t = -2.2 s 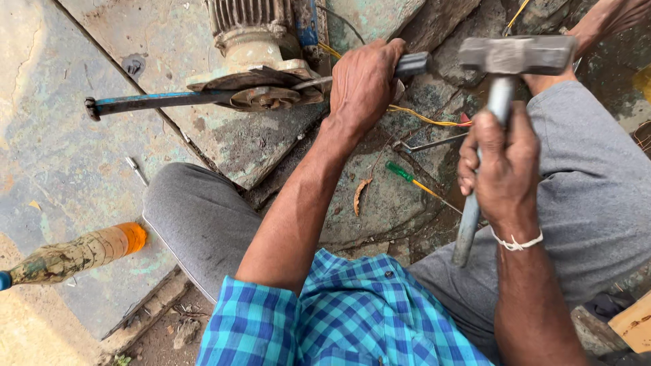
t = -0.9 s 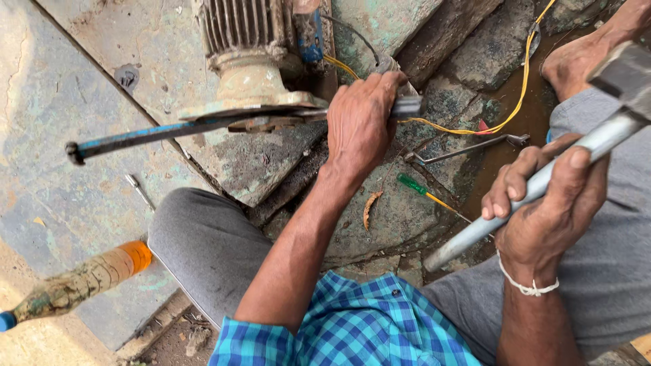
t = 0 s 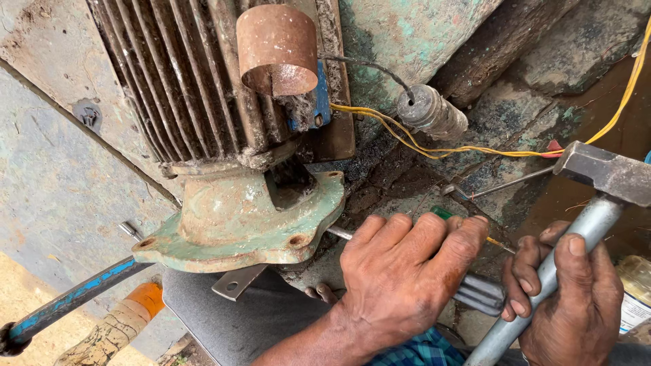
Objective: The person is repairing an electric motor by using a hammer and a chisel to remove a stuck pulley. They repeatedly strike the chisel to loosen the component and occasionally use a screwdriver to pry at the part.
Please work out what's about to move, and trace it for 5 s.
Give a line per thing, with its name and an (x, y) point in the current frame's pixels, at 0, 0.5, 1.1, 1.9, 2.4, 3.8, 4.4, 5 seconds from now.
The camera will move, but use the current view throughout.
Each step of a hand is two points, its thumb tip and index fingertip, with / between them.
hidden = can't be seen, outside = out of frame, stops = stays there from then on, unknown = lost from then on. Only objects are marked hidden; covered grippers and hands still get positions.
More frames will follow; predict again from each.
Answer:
hammer with grey metal handle: (570, 249) (536, 235) (529, 174) (521, 212) (408, 184) (429, 226) stops
long black-handled screwdriver: (422, 269) (402, 247) (400, 190) (328, 287) (321, 318) (390, 152) (396, 174) (397, 199)
flat dark metal blade: (240, 281) (240, 281) (240, 281) (240, 281) (240, 281) hidden (254, 210) (263, 220)
left hand: (461, 232)/(480, 220) (487, 264)/(434, 257) (464, 196)/(458, 187) (386, 266)/(336, 297) (198, 360)/(222, 266) (278, 179)/(252, 171) (267, 198)/(235, 215) (266, 209)/(235, 222)
right hand: (578, 239)/(545, 239) (544, 228)/(520, 232) (524, 175)/(505, 184) (528, 192)/(514, 204) (410, 203)/(421, 178) (400, 178)/(427, 163) (401, 198)/(422, 174) (416, 230)/(443, 201)

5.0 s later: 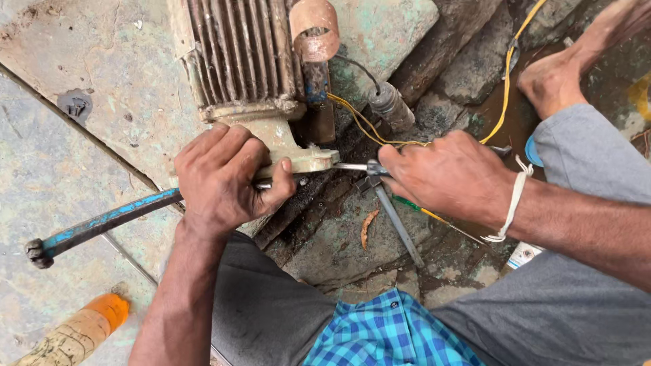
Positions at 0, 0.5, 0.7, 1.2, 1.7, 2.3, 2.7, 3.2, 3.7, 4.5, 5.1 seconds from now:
long black-handled screwdriver: (371, 168) (381, 171) (366, 193) (400, 170) (523, 181) (453, 197) (451, 216) (456, 230) (432, 218) (416, 204) (519, 138)
flat dark metal blade: (264, 184) (241, 192) (237, 193) (249, 194) (233, 192) (271, 260) (300, 277) (238, 244) (267, 201) (262, 196) (322, 237)
left hand: (278, 157)/(250, 170) (257, 166)/(238, 181) (253, 161)/(231, 184) (264, 167)/(239, 184) (249, 164)/(220, 188) (225, 308)/(197, 299) (206, 328)/(225, 317) (212, 300)/(205, 273) (240, 209)/(239, 208) (240, 192)/(231, 203) (294, 254)/(291, 250)
right hand: (390, 185)/(407, 159) (397, 186)/(392, 159) (420, 210)/(423, 184) (400, 181)/(397, 156) (537, 216)/(534, 198) (493, 233)/(495, 219) (498, 252)/(497, 234) (517, 261)/(489, 235) (483, 244)/(463, 209) (456, 230)/(441, 191) (540, 166)/(548, 161)

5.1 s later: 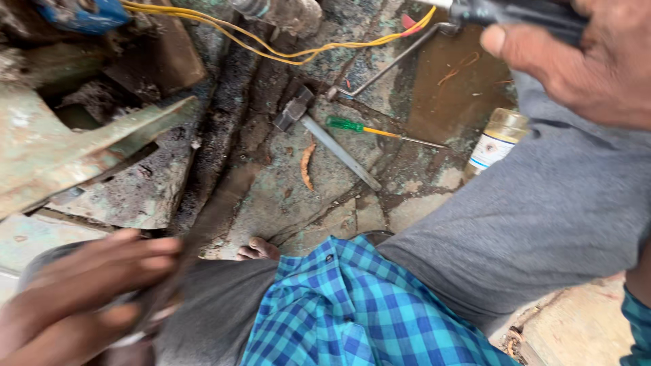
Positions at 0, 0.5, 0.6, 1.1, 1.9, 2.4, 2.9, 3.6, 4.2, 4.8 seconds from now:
hammer with grey metal handle: (328, 141) (328, 141) (328, 141) (328, 141) (328, 141) (328, 141) (328, 141) (328, 141) (346, 142) (489, 165)
long black-handled screwdriver: (463, 7) outside outside (460, 50) (332, 142) (293, 128) (290, 95) (317, 48) (322, 46) (302, 38)
green-handled screwdriver with yellow shaft: (381, 133) (381, 133) (383, 134) (285, 168) outside outside outside stops
flat dark metal blade: (198, 239) (269, 206) (278, 202) (312, 186) stops
left hand: (171, 268)/(156, 272) (335, 146)/(346, 130) (350, 136)/(361, 117) (258, 187)/(235, 150) outside outside unknown

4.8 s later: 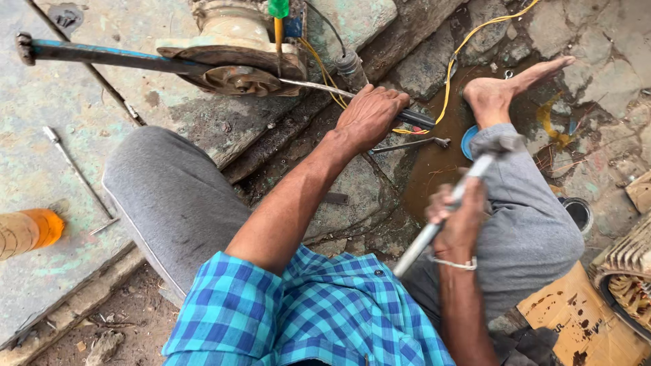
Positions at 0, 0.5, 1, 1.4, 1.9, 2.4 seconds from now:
hammer with grey metal handle: (460, 193) (474, 197) (421, 185) (428, 190) (398, 182) (396, 178)
long black-handled screwdriver: (361, 99) (361, 98) (356, 100) (347, 103) (343, 104) (326, 105)
left hand: (397, 111)/(399, 111) (395, 116)/(396, 110) (383, 120)/(385, 115) (373, 118)/(380, 112) (373, 124)/(373, 117) (359, 117)/(361, 116)
right hand: (481, 178)/(464, 171) (497, 182)/(485, 170) (445, 172)/(431, 169) (439, 174)/(425, 171) (412, 176)/(400, 179) (393, 175)/(385, 178)

